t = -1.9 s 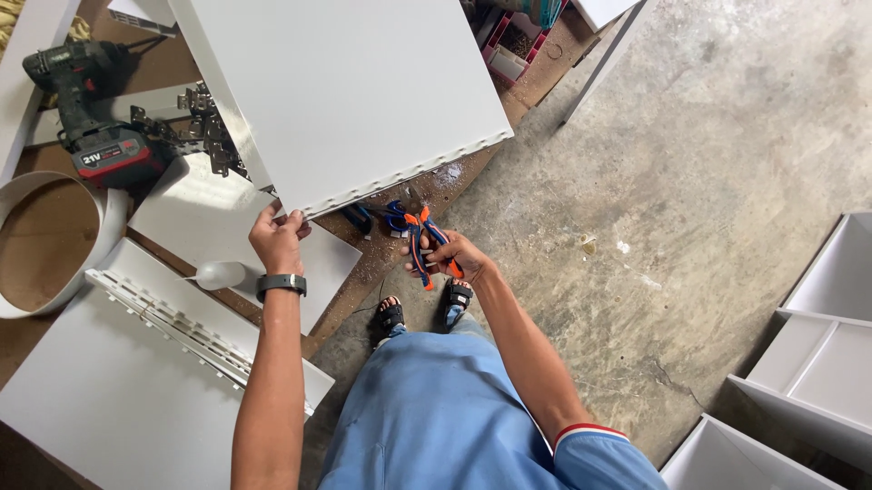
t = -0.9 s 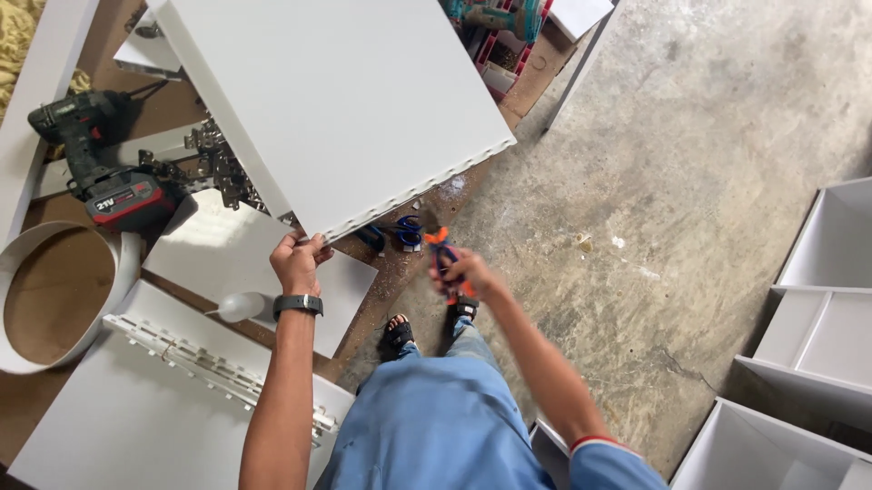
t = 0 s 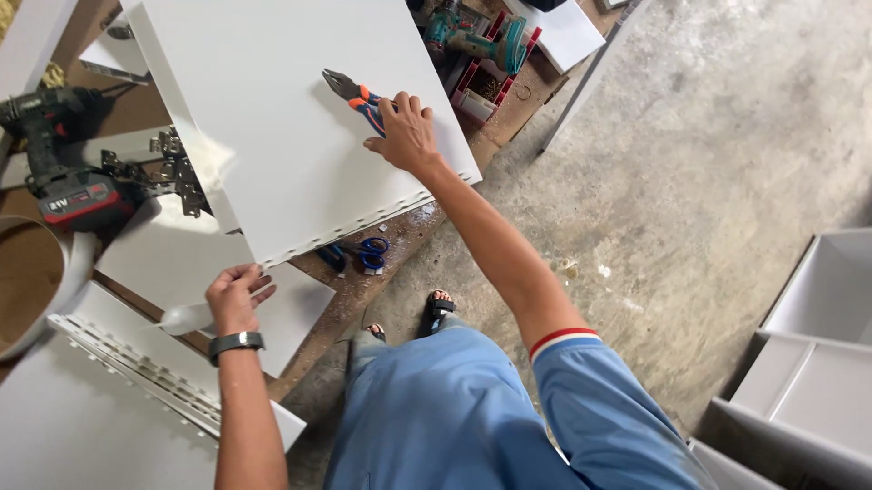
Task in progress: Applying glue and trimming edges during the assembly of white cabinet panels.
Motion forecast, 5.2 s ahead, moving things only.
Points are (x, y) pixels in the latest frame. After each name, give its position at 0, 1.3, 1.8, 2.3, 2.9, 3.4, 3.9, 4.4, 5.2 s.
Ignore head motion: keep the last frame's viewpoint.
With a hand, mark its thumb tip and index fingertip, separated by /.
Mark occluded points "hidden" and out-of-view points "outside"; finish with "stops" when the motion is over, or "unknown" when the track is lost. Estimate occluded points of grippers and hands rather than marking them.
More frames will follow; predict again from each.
white notched plastic strip: (365, 222) (376, 237) (381, 252) (377, 250) (374, 231) (377, 234) (379, 233) (375, 234) (380, 229)
left hand: (256, 269)/(252, 269) (289, 279)/(274, 281) (289, 306)/(269, 305) (287, 306)/(270, 304) (288, 276)/(267, 273) (288, 282)/(270, 284) (289, 281)/(273, 285) (286, 275)/(267, 282) (282, 267)/(262, 273)
right hand: (370, 148)/(387, 112) (473, 187)/(477, 173) (464, 187)/(481, 161) (496, 183)/(482, 178) (481, 184)/(482, 179) (479, 185)/(481, 180) (481, 186)/(483, 182) (478, 186)/(483, 169) (408, 220)/(403, 203)

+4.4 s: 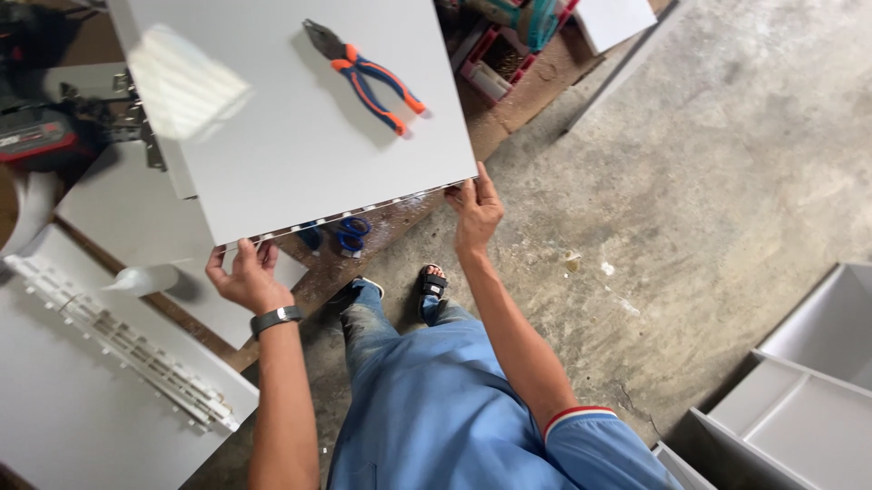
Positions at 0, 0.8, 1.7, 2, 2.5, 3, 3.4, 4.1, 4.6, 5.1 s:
white notched plastic strip: (346, 214) (344, 213) (327, 216) (345, 217) stops
left hand: (244, 242)/(224, 245) (239, 234)/(219, 236) (231, 247)/(208, 244) (236, 240)/(216, 239) (298, 223)/(291, 223) (338, 213)/(342, 211) (295, 226)/(300, 225) (285, 226)/(295, 231) (237, 235)/(213, 235) (237, 240)/(220, 239)
right hand: (467, 181)/(478, 162) (384, 205)/(380, 187) (345, 218)/(340, 188) (475, 192)/(494, 174) (418, 195)/(415, 195) (386, 222)/(385, 227) (341, 220)/(342, 214) (353, 217)/(346, 218) (358, 215)/(345, 218) (491, 201)/(496, 183)

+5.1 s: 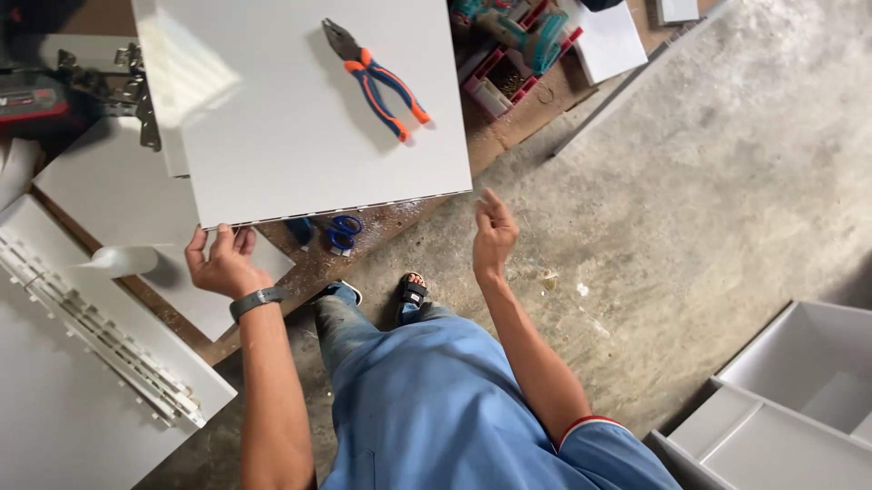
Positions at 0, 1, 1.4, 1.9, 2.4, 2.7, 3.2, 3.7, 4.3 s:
white notched plastic strip: (337, 211) (316, 219) (316, 219) (316, 219) (316, 209) stops
translucent white glue bottle: (125, 260) (102, 281) (121, 279) (313, 238) (313, 198) (309, 198) (309, 196) (308, 196) (322, 194)
left hand: (225, 229)/(208, 227) (140, 276)/(66, 306) (146, 268)/(104, 268) (230, 261)/(225, 252) (205, 231)/(207, 231) (206, 231)/(207, 229) stops
right hand: (482, 206)/(488, 189) (444, 232)/(440, 219) (308, 313)/(299, 277) (308, 257)/(326, 213) (300, 204)/(318, 187) (295, 204)/(315, 188) (296, 202)/(314, 187) (297, 202)/(316, 188) (309, 198)/(328, 187)

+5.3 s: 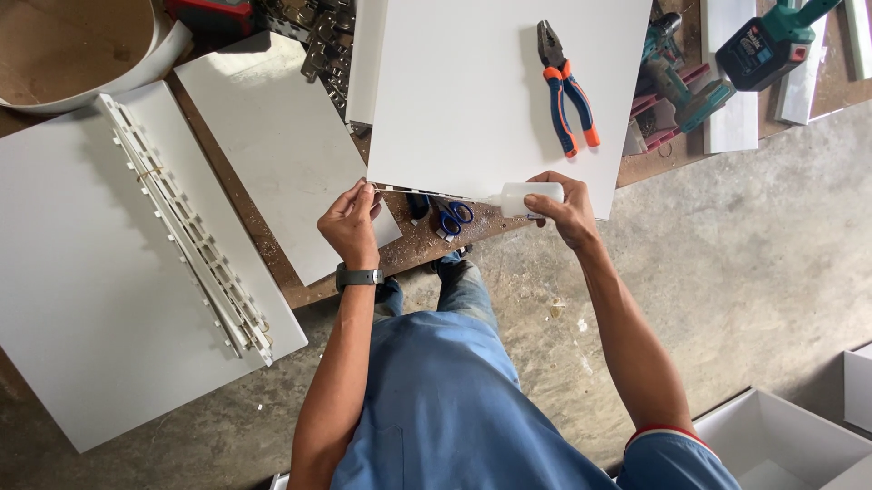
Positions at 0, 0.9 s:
translucent white glue bottle: (531, 200) (552, 210)
right hand: (528, 201)/(528, 191) (550, 211)/(548, 202)

